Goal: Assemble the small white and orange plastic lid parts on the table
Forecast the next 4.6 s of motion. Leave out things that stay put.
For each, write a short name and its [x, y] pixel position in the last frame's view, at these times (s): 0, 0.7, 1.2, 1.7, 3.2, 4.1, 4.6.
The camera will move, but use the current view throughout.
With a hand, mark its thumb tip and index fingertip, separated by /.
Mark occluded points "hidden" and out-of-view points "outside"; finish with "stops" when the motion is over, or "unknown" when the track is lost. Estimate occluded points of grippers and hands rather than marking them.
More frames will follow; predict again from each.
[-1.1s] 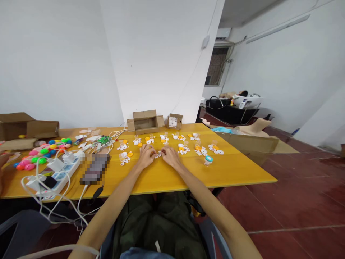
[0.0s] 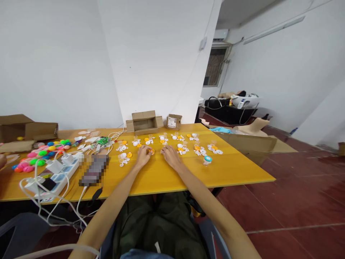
right hand: [161, 152]/[160, 153] [160, 151]/[161, 151] [180, 138]/[173, 137] unknown

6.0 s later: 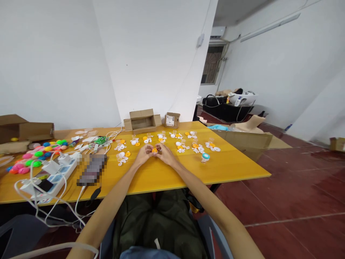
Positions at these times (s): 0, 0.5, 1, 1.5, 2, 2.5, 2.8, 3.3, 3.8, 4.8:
orange plastic lid: [155, 150] [154, 151] [152, 148] [148, 146] [153, 148] [155, 151] stops
left hand: [158, 154]/[153, 149] [158, 153]/[156, 150] [155, 149]/[152, 149] [151, 149]/[150, 146] [156, 151]/[153, 146] [156, 158]/[153, 153] stops
right hand: [152, 155]/[153, 148] [152, 155]/[152, 149] [154, 155]/[152, 150] [151, 158]/[152, 153] [154, 151]/[150, 150] [155, 152]/[154, 153] [155, 152]/[153, 153] [155, 154]/[153, 156] [156, 154]/[154, 156] [157, 151]/[156, 152]

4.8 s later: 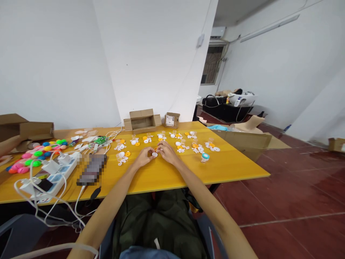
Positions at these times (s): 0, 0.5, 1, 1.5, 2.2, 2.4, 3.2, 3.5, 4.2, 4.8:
round white plastic insert: [155, 154] [155, 154] [154, 154] [154, 154] [154, 155] [154, 154] [154, 154] [154, 154] [154, 153] [148, 151]
left hand: [155, 156]/[155, 155] [154, 156]/[154, 157] [156, 156]/[154, 157] [155, 152]/[153, 153] [156, 154]/[155, 152] [155, 157]/[155, 153] [157, 157]/[158, 151] [157, 157]/[158, 150] [154, 156]/[155, 152] [149, 151]/[149, 149]
right hand: [157, 151]/[155, 152] [159, 151]/[157, 153] [155, 154]/[154, 156] [153, 153]/[153, 154] [161, 150]/[160, 152] [163, 151]/[163, 154] [165, 146]/[162, 145] [164, 148]/[158, 143] [161, 147]/[156, 147] [157, 150]/[153, 151]

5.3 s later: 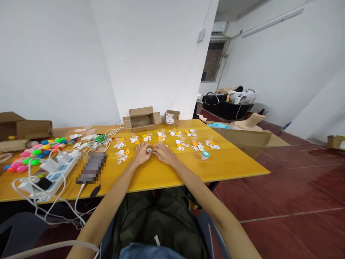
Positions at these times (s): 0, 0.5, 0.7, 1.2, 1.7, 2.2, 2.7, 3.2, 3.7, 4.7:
left hand: [149, 153]/[152, 149] [155, 153]/[154, 152] [154, 152]/[154, 153] [154, 151]/[154, 152] [153, 152]/[154, 151] [154, 153]/[156, 152] [155, 153]/[158, 152] [154, 152]/[155, 150] [153, 152]/[153, 149] [158, 151]/[158, 144]
right hand: [152, 153]/[151, 154] [151, 150]/[150, 153] [152, 150]/[150, 153] [155, 147]/[154, 150] [160, 147]/[159, 149] [163, 149]/[161, 152] [164, 148]/[161, 149] [164, 147]/[161, 146] [164, 142]/[162, 140] [159, 139]/[157, 138]

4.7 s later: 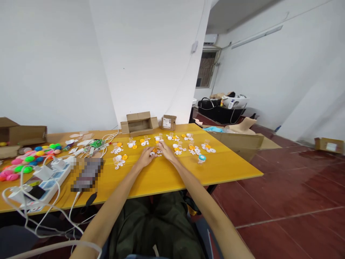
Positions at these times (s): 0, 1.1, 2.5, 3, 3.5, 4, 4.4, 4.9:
teal and white lid assembly: [202, 158] [202, 158] [202, 158] [202, 158] [202, 158] [182, 158] [167, 159] [147, 160]
left hand: [156, 155]/[156, 148] [161, 155]/[159, 147] [160, 155]/[162, 150] [162, 156]/[164, 151] [157, 152]/[157, 147] [143, 155]/[146, 157] [142, 155]/[143, 156] [141, 152]/[144, 152]
right hand: [157, 144]/[155, 142] [162, 140]/[159, 144] [162, 142]/[161, 146] [162, 141]/[160, 145] [164, 147]/[161, 143] [188, 155]/[187, 147] [196, 160]/[194, 152] [145, 165]/[144, 157]

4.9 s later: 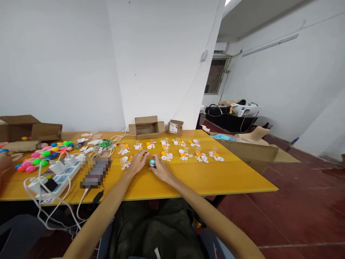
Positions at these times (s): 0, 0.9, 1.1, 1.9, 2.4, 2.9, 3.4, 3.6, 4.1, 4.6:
teal and white lid assembly: [153, 163] [148, 155] [148, 155] [147, 155] [147, 155] [147, 155] [143, 151] [143, 150] [145, 152] [146, 153]
left hand: [147, 155]/[150, 155] [149, 153]/[151, 154] [149, 152]/[150, 155] [146, 149]/[144, 156] [147, 149]/[146, 156] [145, 147]/[144, 156] [142, 146]/[142, 153] [142, 146]/[142, 151] [147, 150]/[144, 151] [148, 152]/[145, 152]
right hand: [150, 168]/[150, 160] [147, 158]/[148, 153] [147, 159]/[147, 154] [143, 162]/[145, 157] [146, 156]/[148, 155] [146, 157]/[146, 153] [153, 150]/[153, 144] [152, 155]/[149, 150] [151, 159]/[148, 151] [149, 159]/[146, 152]

